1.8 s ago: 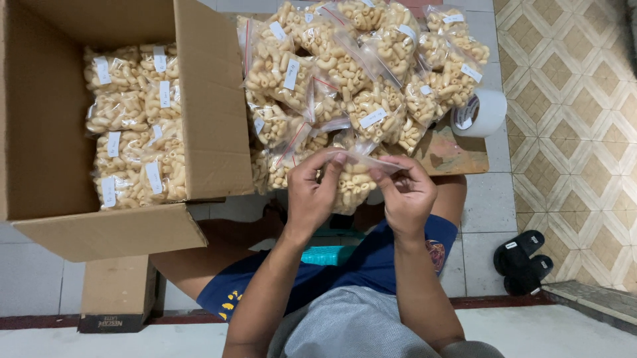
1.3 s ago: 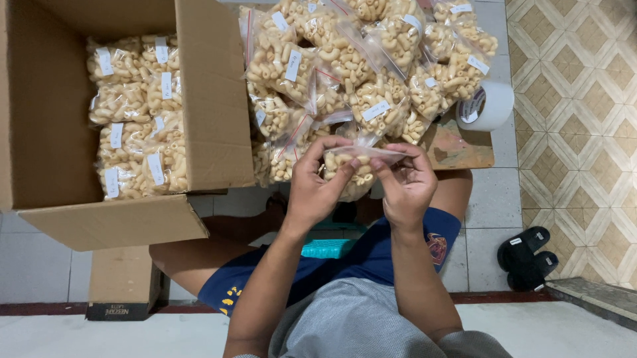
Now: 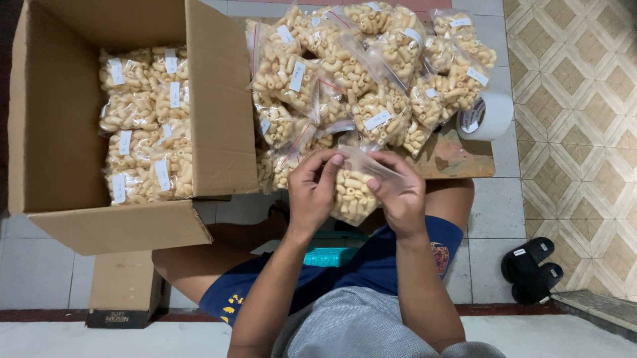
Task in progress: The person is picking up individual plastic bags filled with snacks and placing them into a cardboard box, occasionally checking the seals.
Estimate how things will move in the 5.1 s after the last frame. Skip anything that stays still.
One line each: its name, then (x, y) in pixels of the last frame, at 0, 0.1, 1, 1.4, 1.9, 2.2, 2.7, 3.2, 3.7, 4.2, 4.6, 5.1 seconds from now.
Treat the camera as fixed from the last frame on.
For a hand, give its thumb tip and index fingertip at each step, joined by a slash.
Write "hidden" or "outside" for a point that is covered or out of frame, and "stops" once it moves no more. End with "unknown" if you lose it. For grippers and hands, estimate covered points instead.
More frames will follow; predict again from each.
clear zip bag of macaroni snacks: (356, 191) (357, 192) (367, 194) (354, 196) (345, 189) (338, 182) (340, 179) (341, 180) (360, 171) (380, 164) (375, 168) (368, 171)
left hand: (340, 155)/(347, 155) (343, 158)/(350, 156) (363, 189)/(360, 169) (357, 177)/(358, 166) (342, 167)/(351, 162) (329, 156)/(338, 148) (330, 162)/(338, 150) (333, 163)/(341, 147) (329, 163)/(337, 146) (349, 170)/(350, 138) (345, 167)/(343, 141) (349, 180)/(337, 147)
right hand: (364, 177)/(372, 156) (356, 174)/(357, 158) (379, 168)/(384, 154) (358, 181)/(356, 171) (342, 188)/(337, 169) (319, 215)/(330, 157) (338, 197)/(337, 154) (341, 195)/(336, 157) (354, 191)/(373, 145) (412, 171)/(394, 136) (403, 177)/(391, 138) (399, 176)/(390, 144)

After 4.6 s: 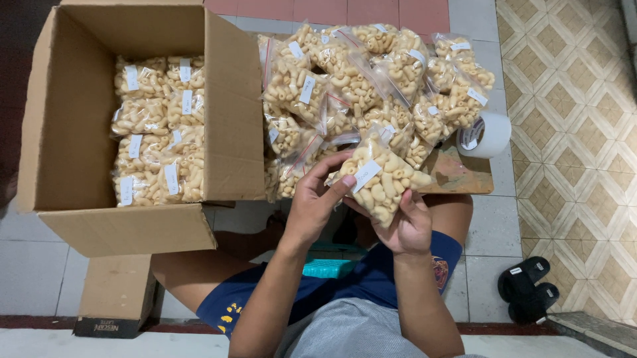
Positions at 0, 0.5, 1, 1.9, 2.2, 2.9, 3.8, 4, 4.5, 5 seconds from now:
clear zip bag of macaroni snacks: (381, 180) (375, 182) (372, 180) (368, 185) (369, 189) (366, 193) (341, 197) (340, 199) (299, 163) (114, 106)
left hand: (353, 178)/(352, 153) (357, 191)/(345, 159) (366, 202)/(344, 166) (364, 195)/(357, 170) (362, 193)/(360, 171) (371, 206)/(352, 183) (348, 224)/(325, 182) (343, 225)/(322, 172) (254, 212)/(237, 178) (64, 209)/(10, 208)
right hand: (408, 189)/(397, 151) (403, 189)/(394, 157) (387, 186)/(396, 160) (374, 196)/(391, 170) (380, 192)/(392, 166) (383, 197)/(393, 171) (345, 233)/(349, 189) (358, 218)/(357, 188) (341, 152)/(332, 134) (140, 103)/(90, 70)

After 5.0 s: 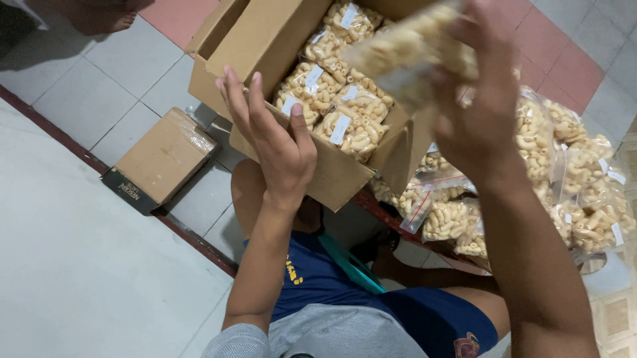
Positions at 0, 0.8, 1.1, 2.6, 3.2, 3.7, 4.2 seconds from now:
clear zip bag of macaroni snacks: (410, 52) (290, 102) (292, 100) (288, 104) stops
left hand: (292, 104)/(260, 75) (289, 112)/(274, 85) (290, 113)/(275, 87) (440, 174)/(446, 155) (504, 260)/(518, 257) (490, 252)/(503, 250) (459, 229)/(462, 230)
right hand: (440, 66)/(464, 19) (299, 93)/(292, 68) (300, 94)/(290, 76) (597, 271)/(594, 270) (559, 273)/(568, 272) (587, 281)/(594, 280) outside

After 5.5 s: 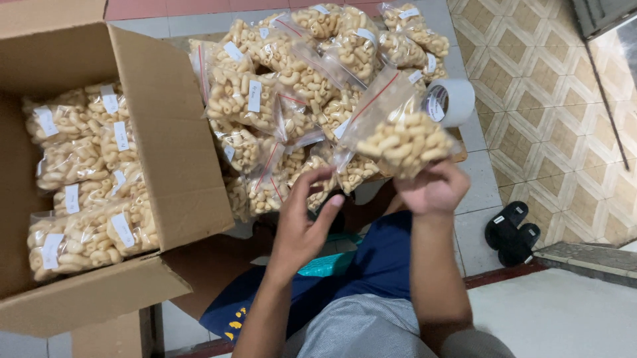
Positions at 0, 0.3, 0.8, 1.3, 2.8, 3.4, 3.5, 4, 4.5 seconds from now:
clear zip bag of macaroni snacks: (400, 134) (365, 171) (361, 197) (355, 205) (360, 203) (350, 202) (343, 197) (331, 190) (355, 185)
left hand: (336, 196)/(331, 171) (327, 174)/(338, 159) (336, 182)/(346, 173) (343, 184)/(341, 174) (360, 216)/(354, 190) (346, 203)/(343, 182) (340, 200)/(336, 180) (318, 190)/(324, 175) (343, 205)/(330, 170)
right hand: (427, 169)/(423, 115) (388, 199)/(378, 152) (371, 182)/(374, 167) (363, 186)/(371, 173) (371, 176)/(365, 163) (353, 203)/(345, 191) (347, 205)/(338, 192) (347, 201)/(337, 170) (364, 207)/(367, 169)

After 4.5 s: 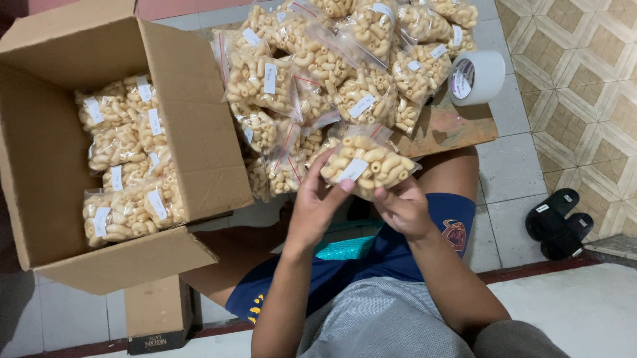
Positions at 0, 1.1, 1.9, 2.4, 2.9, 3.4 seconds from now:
clear zip bag of macaroni snacks: (367, 165) (351, 174) stops
left hand: (352, 183)/(340, 150) (355, 196)/(337, 161) (348, 194)/(331, 161) (346, 191)/(331, 163) (345, 186)/(332, 163) (342, 186)/(333, 165)
right hand: (376, 187)/(379, 149) (367, 190)/(378, 154) (356, 188)/(374, 145) (356, 187)/(365, 147) (356, 182)/(359, 157) (354, 182)/(359, 161)

